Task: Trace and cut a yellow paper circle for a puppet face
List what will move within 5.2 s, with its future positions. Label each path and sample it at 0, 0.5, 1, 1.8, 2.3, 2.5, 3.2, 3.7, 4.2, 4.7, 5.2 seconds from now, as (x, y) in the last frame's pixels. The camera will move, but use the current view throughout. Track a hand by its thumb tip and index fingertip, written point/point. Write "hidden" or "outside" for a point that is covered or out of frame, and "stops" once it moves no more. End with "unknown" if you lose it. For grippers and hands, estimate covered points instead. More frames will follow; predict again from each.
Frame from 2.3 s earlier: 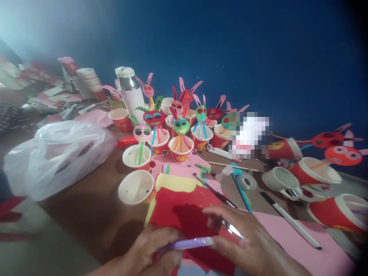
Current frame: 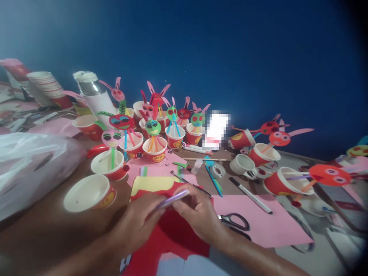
purple plastic straw: (171, 200) (164, 170) (164, 171) (160, 175) stops
black pen: (190, 183) (190, 183) (195, 181) (210, 184) stops
left hand: (162, 207)/(168, 199) (156, 179)/(162, 168) (156, 178)/(163, 173) (163, 195)/(170, 193) (163, 195)/(163, 193) (163, 196)/(162, 196) (165, 196)/(164, 201) (166, 196)/(165, 201) (167, 196)/(167, 201) (164, 195)/(164, 199) (164, 195)/(163, 198)
right hand: (176, 202)/(176, 199) (197, 190)/(193, 190) (207, 185)/(205, 185) (192, 205)/(193, 206) (205, 205)/(205, 209) (218, 203)/(217, 210) (204, 197)/(202, 201) (201, 200)/(200, 206) (192, 199)/(191, 203) (211, 205)/(214, 213) (213, 221)/(216, 231)

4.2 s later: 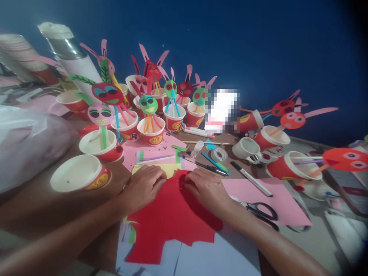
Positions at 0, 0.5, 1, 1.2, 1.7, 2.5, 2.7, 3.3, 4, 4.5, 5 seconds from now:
left hand: (163, 178)/(163, 183) (160, 177)/(160, 181) (160, 177)/(159, 180) (159, 176)/(159, 180) (159, 176)/(159, 180) (159, 177)/(159, 180) (159, 177)/(160, 180) (160, 174)/(164, 175) (162, 177)/(166, 174) (161, 177)/(166, 174) (161, 176)/(164, 176)
right hand: (190, 182)/(188, 186) (209, 188)/(211, 195) (210, 202)/(212, 212) (213, 194)/(215, 202) (215, 196)/(218, 206) (211, 201)/(214, 209) (212, 199)/(215, 210) (190, 183)/(187, 187) (182, 180)/(181, 184) (184, 188)/(183, 193) (172, 208)/(170, 213)

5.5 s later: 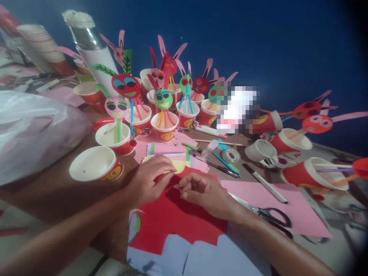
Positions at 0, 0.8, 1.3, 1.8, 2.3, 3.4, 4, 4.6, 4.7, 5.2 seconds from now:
tiny pale scrap: (178, 188) (182, 185) (180, 183) (178, 176) (179, 175) (180, 175) (182, 178) (182, 175) (183, 177) (180, 179)
left hand: (170, 174)/(177, 174) (178, 185)/(180, 188) (175, 177)/(175, 184) (176, 173)/(172, 179) (179, 175)/(177, 181) (178, 175)/(178, 179) (180, 178)/(178, 184) (179, 176)/(181, 177) (180, 179)/(181, 178) (178, 181)/(178, 182)
right hand: (182, 193)/(181, 191) (183, 188)/(186, 188) (190, 172)/(185, 178) (186, 190)/(181, 193) (187, 181)/(179, 180) (186, 179)/(180, 179) (187, 180)/(185, 184) (187, 177)/(187, 183) (187, 178)/(187, 184) (186, 182)/(184, 187)

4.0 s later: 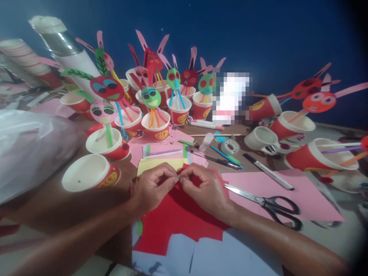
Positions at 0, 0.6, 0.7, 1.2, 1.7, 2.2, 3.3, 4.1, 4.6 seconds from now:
left hand: (176, 178)/(175, 184) (175, 175)/(178, 176) (177, 178)/(179, 177) (175, 180)/(175, 182) (173, 176)/(171, 177) (176, 180)/(174, 181) (171, 179)/(180, 176) (175, 179)/(181, 178) (175, 180)/(178, 182)

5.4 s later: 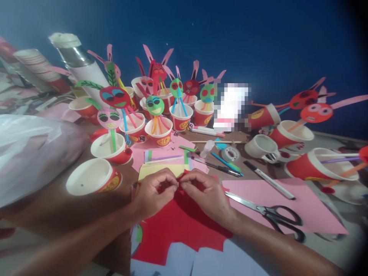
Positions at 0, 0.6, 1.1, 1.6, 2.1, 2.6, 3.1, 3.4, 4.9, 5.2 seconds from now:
red paper sheet: (179, 219) (179, 219) (179, 219) (179, 219) (179, 219) (194, 210) (193, 204) (189, 198) (185, 195) (188, 200)
tiny pale scrap: (178, 182) (175, 198) hidden hidden hidden hidden hidden hidden hidden hidden
left hand: (174, 185)/(176, 190) (168, 196)/(170, 203) unknown
right hand: (184, 184)/(181, 185) (183, 197)/(183, 203) (182, 195)/(179, 200) (183, 194)/(184, 199) (196, 183)/(191, 187) (204, 188)/(195, 182) (208, 183)/(199, 180) (208, 182)/(199, 180) (212, 183)/(204, 180) (233, 183)/(232, 186)

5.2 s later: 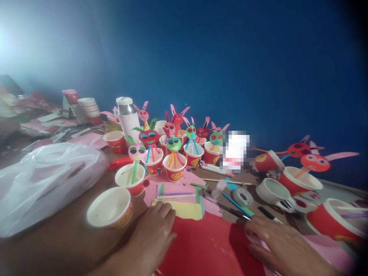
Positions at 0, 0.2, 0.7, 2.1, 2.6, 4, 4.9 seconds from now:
red paper sheet: (204, 249) (204, 249) (211, 264) (205, 271) (205, 273) (196, 269) (210, 225)
yellow paper sheet: (184, 210) (184, 210) (184, 210) (179, 214) (172, 210) (176, 212) outside
left hand: (173, 230)/(176, 222) (170, 228)/(174, 227) (175, 222)/(177, 229) (176, 242)/(182, 241) (176, 244)/(183, 242) (180, 239)/(184, 242) (189, 221)/(189, 220)
right hand: (253, 233)/(253, 237) (259, 238)/(259, 247) (265, 248)/(266, 253) (200, 214)/(194, 213) (189, 218)/(189, 204) (197, 201)/(198, 209) (225, 237)/(226, 245)

